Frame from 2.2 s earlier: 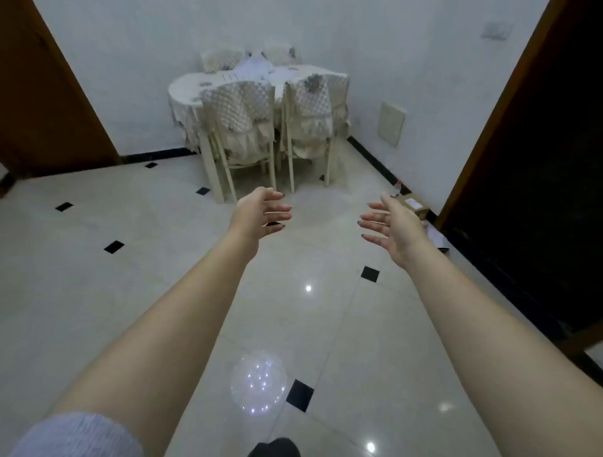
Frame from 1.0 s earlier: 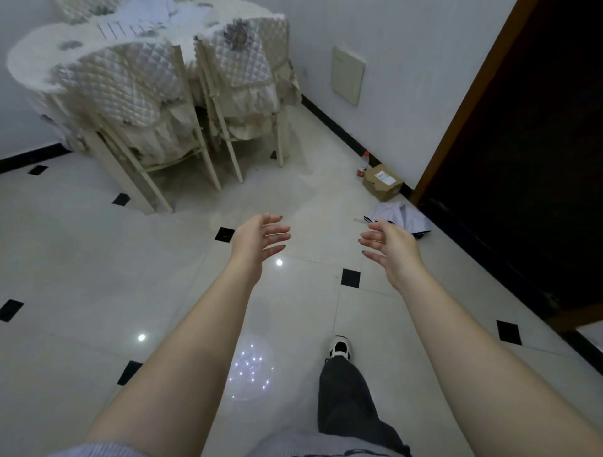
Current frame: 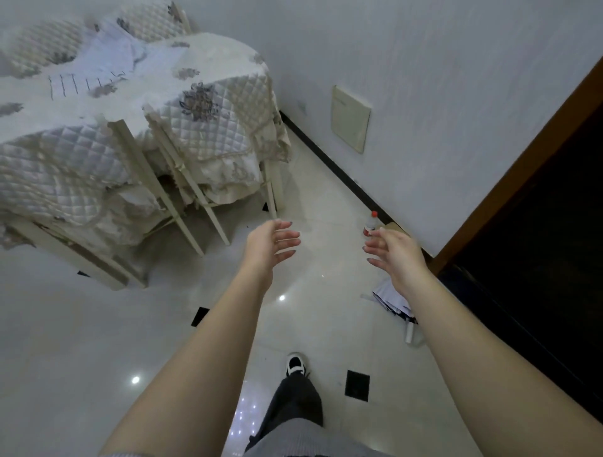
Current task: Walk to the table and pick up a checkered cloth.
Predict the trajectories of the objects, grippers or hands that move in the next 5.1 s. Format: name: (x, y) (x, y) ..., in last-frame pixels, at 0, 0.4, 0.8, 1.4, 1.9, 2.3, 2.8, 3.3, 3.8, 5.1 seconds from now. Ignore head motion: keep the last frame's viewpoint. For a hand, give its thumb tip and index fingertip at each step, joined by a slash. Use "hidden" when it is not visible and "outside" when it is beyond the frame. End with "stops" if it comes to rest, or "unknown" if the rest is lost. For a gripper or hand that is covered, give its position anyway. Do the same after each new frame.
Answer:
left hand: (280, 226)/(292, 227) (272, 145)/(281, 148) (294, 113)/(302, 116) (307, 61)/(312, 63) (294, 37)/(299, 40) (286, 30)/(290, 30) (274, 12)/(279, 12) (248, 14)/(252, 15) (209, 12)/(212, 13) (185, 43)/(173, 47)
right hand: (378, 236)/(370, 235) (354, 156)/(348, 158) (363, 122)/(357, 122) (359, 69)/(355, 74) (332, 40)/(329, 42) (321, 33)/(319, 33) (302, 13)/(301, 12) (270, 15)/(270, 15) (230, 5)/(229, 6) (183, 46)/(168, 46)

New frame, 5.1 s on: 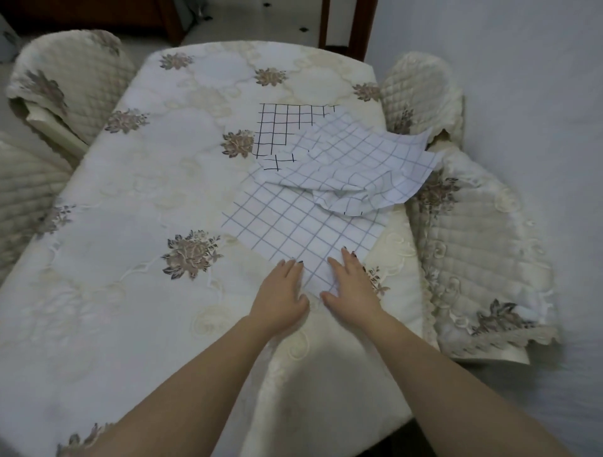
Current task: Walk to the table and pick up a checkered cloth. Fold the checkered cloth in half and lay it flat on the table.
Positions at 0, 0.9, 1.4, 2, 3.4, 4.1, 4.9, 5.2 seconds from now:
white cloth with black grid: (344, 179) (344, 179) (344, 179) (344, 179) (237, 250) (280, 230) (318, 232) (307, 231)
white cloth with pale blue grid: (301, 231) (271, 238) (174, 271) (81, 328) (87, 319) stops
left hand: (306, 291)/(299, 258) (281, 300)/(275, 275) (186, 332)/(171, 310) (106, 385)/(82, 369) (245, 296)/(252, 307) (229, 270)/(230, 261) (226, 257)/(230, 258) (203, 258)/(212, 256)
right hand: (320, 290)/(331, 255) (288, 307)/(294, 274) (201, 355)/(199, 316) (129, 414)/(119, 377) (298, 265)/(303, 272) (345, 238)/(345, 240) (415, 264)/(412, 260) (408, 276)/(401, 268)

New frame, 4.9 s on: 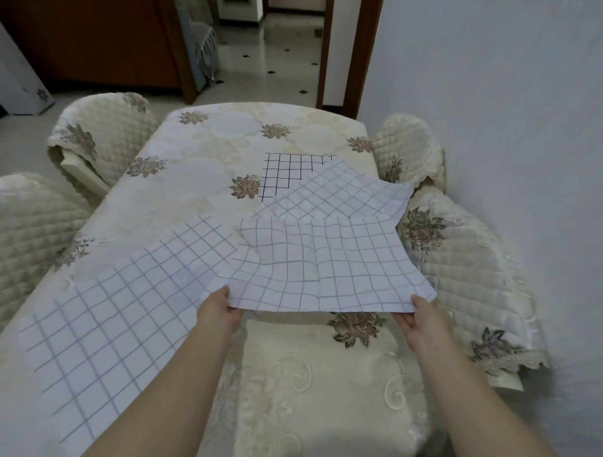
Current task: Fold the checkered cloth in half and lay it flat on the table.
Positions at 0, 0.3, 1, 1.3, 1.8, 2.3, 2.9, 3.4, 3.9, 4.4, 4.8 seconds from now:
white cloth with black grid: (318, 267) (307, 265) (309, 262) (307, 244) (304, 236) (275, 262) (228, 253) (264, 236) (288, 202) (288, 249) (289, 285)
left hand: (234, 287)/(236, 288) (212, 287)/(220, 286) (278, 246)/(287, 261) (307, 247)/(323, 252) (304, 245)/(311, 266) (253, 214)/(265, 226) (145, 188)/(163, 200) (171, 188)/(178, 196) (206, 179)/(202, 182) (215, 266)/(213, 273) (217, 320)/(215, 322)
right hand: (409, 294)/(406, 291) (404, 306)/(397, 299) (346, 251)/(337, 250) (316, 250)/(303, 242) (322, 241)/(296, 242) (277, 225)/(277, 214) (291, 225)/(311, 223) (340, 196)/(346, 199) (362, 181)/(361, 178) (358, 253)/(354, 253) (367, 316)/(355, 315)

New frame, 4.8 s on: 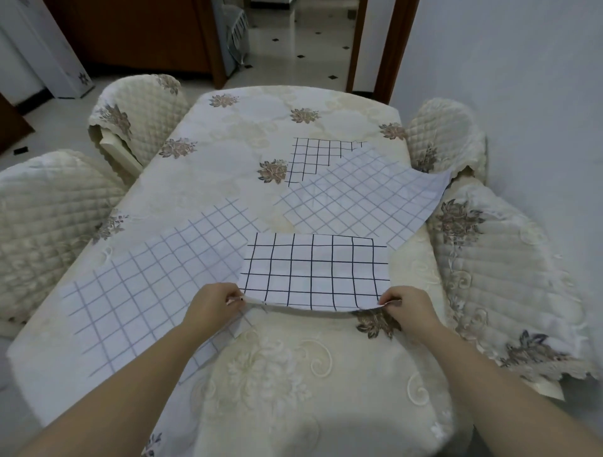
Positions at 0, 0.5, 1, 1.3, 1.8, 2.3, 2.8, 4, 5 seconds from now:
white cloth with black grid: (314, 271) (314, 293) (320, 290) (320, 291) (314, 295) stops
left hand: (241, 301)/(240, 303) (257, 331)/(248, 311) (289, 251)/(294, 249) (287, 247)/(295, 243) (302, 242)/(301, 243) (306, 244)/(305, 243) (306, 242)/(303, 241) (277, 275)/(264, 255) (252, 287)/(247, 276)
right hand: (393, 309)/(380, 307) (371, 324)/(377, 320) (381, 246)/(382, 242) (385, 233)/(389, 242) (380, 243)/(388, 248) (383, 250)/(388, 249) (379, 244)/(380, 247) (355, 271)/(363, 257) (371, 292)/(379, 278)

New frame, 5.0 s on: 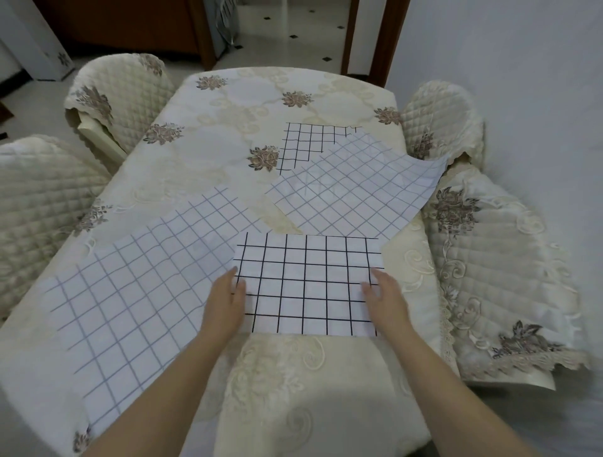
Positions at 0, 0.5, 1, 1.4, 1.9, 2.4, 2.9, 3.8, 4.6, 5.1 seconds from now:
white cloth with black grid: (306, 284) (307, 282) (315, 286) (333, 281) (358, 289) (365, 308) (368, 302) (367, 292) stops
white cloth with pale blue grid: (356, 188) (356, 188) (356, 188) (356, 188) (356, 188) (356, 188) (356, 188) (356, 188) (350, 168) (339, 157)
left hand: (242, 279)/(237, 268) (232, 287)/(235, 292) (256, 293)/(253, 296) (294, 312)/(294, 309) (317, 292)/(322, 297) (326, 281)/(325, 287) (344, 279)/(341, 277) (324, 218)/(316, 207) (315, 200)/(307, 190) (310, 176)/(302, 163)
right hand: (364, 283)/(373, 268) (382, 294)/(388, 301) (395, 282)/(387, 289) (395, 291)/(380, 301) (380, 320)/(377, 316) (406, 335)/(404, 336) (421, 312)/(420, 306) (387, 216)/(388, 201) (347, 191)/(344, 180) (336, 169)/(334, 159)

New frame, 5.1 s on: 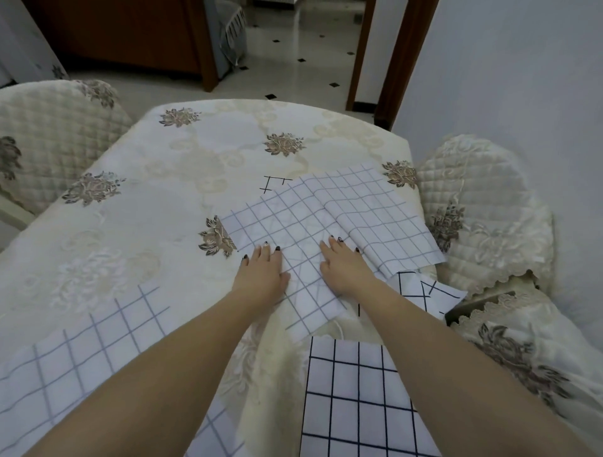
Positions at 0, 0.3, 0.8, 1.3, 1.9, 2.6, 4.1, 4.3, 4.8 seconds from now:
white cloth with black grid: (358, 405) (358, 405) (358, 405) (358, 405) (362, 400) (348, 384) (351, 378) (352, 381) (349, 406)
left hand: (285, 269)/(276, 244) (284, 266)/(276, 242) (295, 285)/(290, 255) (302, 436)/(296, 415) outside (289, 451)/outside outside outside (331, 382)/(336, 370)
right hand: (324, 259)/(323, 239) (324, 254)/(322, 235) (347, 275)/(339, 249) (460, 429)/(448, 424) outside outside outside outside (365, 385)/(365, 347)

